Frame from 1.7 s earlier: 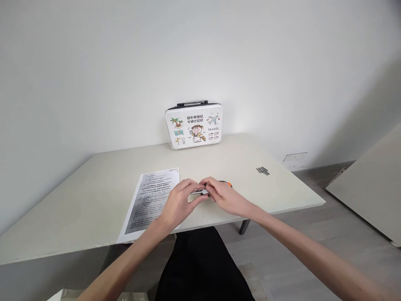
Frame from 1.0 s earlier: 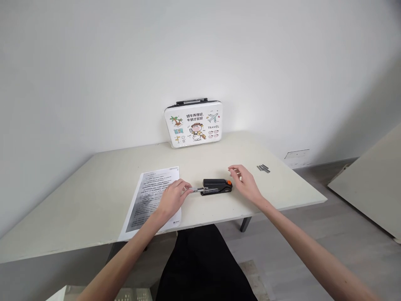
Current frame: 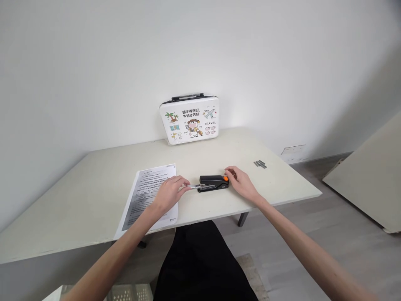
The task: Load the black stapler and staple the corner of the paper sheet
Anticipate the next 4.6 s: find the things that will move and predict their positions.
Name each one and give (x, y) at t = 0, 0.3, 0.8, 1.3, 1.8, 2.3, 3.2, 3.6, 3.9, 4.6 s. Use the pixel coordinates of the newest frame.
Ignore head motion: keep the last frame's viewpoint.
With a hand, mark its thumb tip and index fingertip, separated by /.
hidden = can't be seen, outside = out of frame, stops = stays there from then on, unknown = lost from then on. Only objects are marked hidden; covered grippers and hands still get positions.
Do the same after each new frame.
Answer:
printed paper sheet: (148, 199) (148, 199) (148, 199) (148, 199) (148, 199) (151, 201) (169, 236) (171, 235) (170, 235) (174, 235)
left hand: (191, 186)/(189, 187) (191, 186)/(189, 188) (192, 188)/(189, 188) (204, 195)/(203, 192) (207, 191)/(203, 192) (162, 173)/(160, 170) (181, 190)/(178, 186) (180, 190)/(177, 186) (179, 189)/(178, 186) (189, 192)/(190, 185)
right hand: (227, 172)/(224, 172) (227, 171)/(224, 171) (226, 171)/(224, 171) (224, 175)/(221, 177) (225, 175)/(220, 177) (218, 187)/(217, 182) (217, 188)/(217, 182) (219, 186)/(220, 181) stops

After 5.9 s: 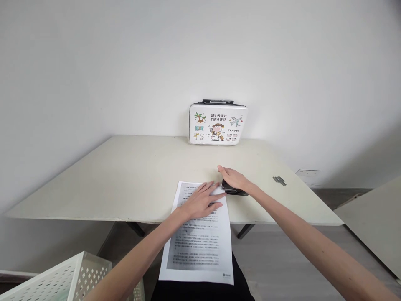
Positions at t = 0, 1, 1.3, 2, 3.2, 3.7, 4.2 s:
right hand: (218, 166)/(217, 174) (221, 164)/(220, 173) (221, 164)/(220, 173) (219, 167)/(219, 174) (219, 174)/(218, 176) (218, 175)/(218, 176) (224, 169)/(222, 177)

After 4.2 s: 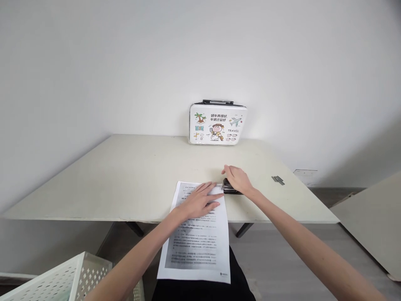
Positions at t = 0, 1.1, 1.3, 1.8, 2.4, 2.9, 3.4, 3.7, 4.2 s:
black stapler with orange button: (232, 187) (240, 183) (251, 178) (257, 184) (205, 184) (195, 181) stops
printed paper sheet: (197, 227) (193, 216) (211, 201) (253, 177) (252, 184) stops
left hand: (219, 204)/(224, 196) (176, 212)/(183, 194) (196, 199)/(199, 183) (235, 173)/(234, 165) (182, 176)/(184, 175) (172, 176)/(172, 173) (157, 174)/(162, 172) stops
right hand: (225, 168)/(222, 177) (246, 188)/(245, 185) (259, 183)/(255, 183) (267, 188)/(261, 187) (209, 187)/(209, 182) (208, 177)/(201, 180) (208, 176)/(202, 182) stops

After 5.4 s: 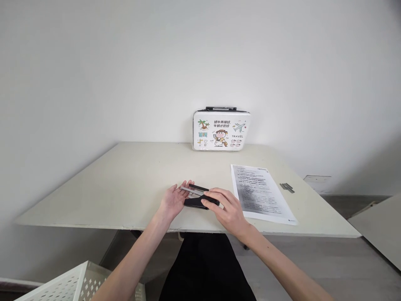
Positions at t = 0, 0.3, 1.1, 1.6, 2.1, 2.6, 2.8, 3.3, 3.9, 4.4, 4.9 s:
black stapler with orange button: (200, 197) (203, 198) (201, 199) (207, 192) (217, 187) (208, 184) (199, 175) (177, 164) (177, 159) stops
single staple strip: hidden hidden hidden (183, 193) hidden hidden hidden (166, 196) (172, 193) (260, 182) (292, 192)
left hand: (179, 186)/(187, 180) (182, 186)/(190, 182) (185, 187)/(191, 183) (184, 185)/(189, 180) (185, 188)/(185, 178) (190, 193)/(188, 181) (172, 185)/(174, 181) (165, 188)/(166, 185) (167, 186)/(174, 182) (190, 193)/(191, 194) (184, 193)/(185, 196)
right hand: (213, 201)/(201, 203) (212, 204)/(203, 206) (209, 206)/(198, 209) (221, 196)/(206, 195) (224, 191)/(223, 185) (211, 191)/(213, 182) (201, 180)/(203, 173) (180, 167)/(180, 161) (172, 197)/(173, 192) (261, 183)/(259, 183) (291, 196)/(292, 192)

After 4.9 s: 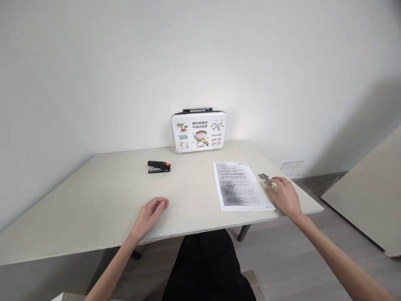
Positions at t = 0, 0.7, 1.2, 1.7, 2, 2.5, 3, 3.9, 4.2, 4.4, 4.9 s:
printed paper sheet: (241, 186) (241, 186) (241, 186) (241, 186) (241, 186) (241, 186) (241, 186) (241, 186) (225, 190) (198, 200) (163, 206)
left hand: (166, 202)/(168, 204) (163, 201)/(166, 203) (163, 202)/(165, 204) (163, 202)/(166, 203) (163, 202)/(166, 204) (162, 201)/(165, 203) (163, 201)/(166, 203) (163, 201)/(166, 203) (164, 202)/(167, 204) (166, 202)/(168, 199) (157, 212)/(159, 197)
right hand: (267, 187)/(268, 183) (258, 193)/(259, 190) (258, 193)/(260, 189) (258, 193)/(260, 190) (258, 194)/(260, 190) (259, 193)/(260, 189) (260, 193)/(261, 190) (259, 195)/(257, 188) (241, 206)/(237, 190) (214, 215)/(210, 196) (219, 209)/(217, 191)

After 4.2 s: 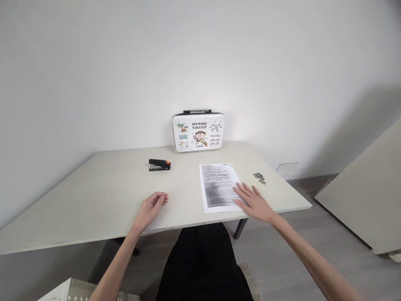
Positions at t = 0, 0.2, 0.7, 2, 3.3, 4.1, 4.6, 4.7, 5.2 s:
printed paper sheet: (222, 187) (196, 195) (164, 201) (161, 202) (163, 205) (160, 203) stops
left hand: (165, 196)/(168, 198) (167, 197)/(169, 194) (159, 206)/(160, 193) (155, 203)/(152, 192) (155, 208)/(155, 198) (141, 185)/(141, 186) (148, 169)/(148, 173) (152, 166)/(151, 169) (163, 164)/(161, 161)
right hand: (236, 202)/(232, 188) (211, 209)/(208, 192) (216, 204)/(214, 188) (204, 180)/(201, 178) (186, 163)/(184, 164) (225, 194)/(222, 196) (229, 188)/(226, 195) (229, 187)/(228, 197) (228, 185)/(230, 196)

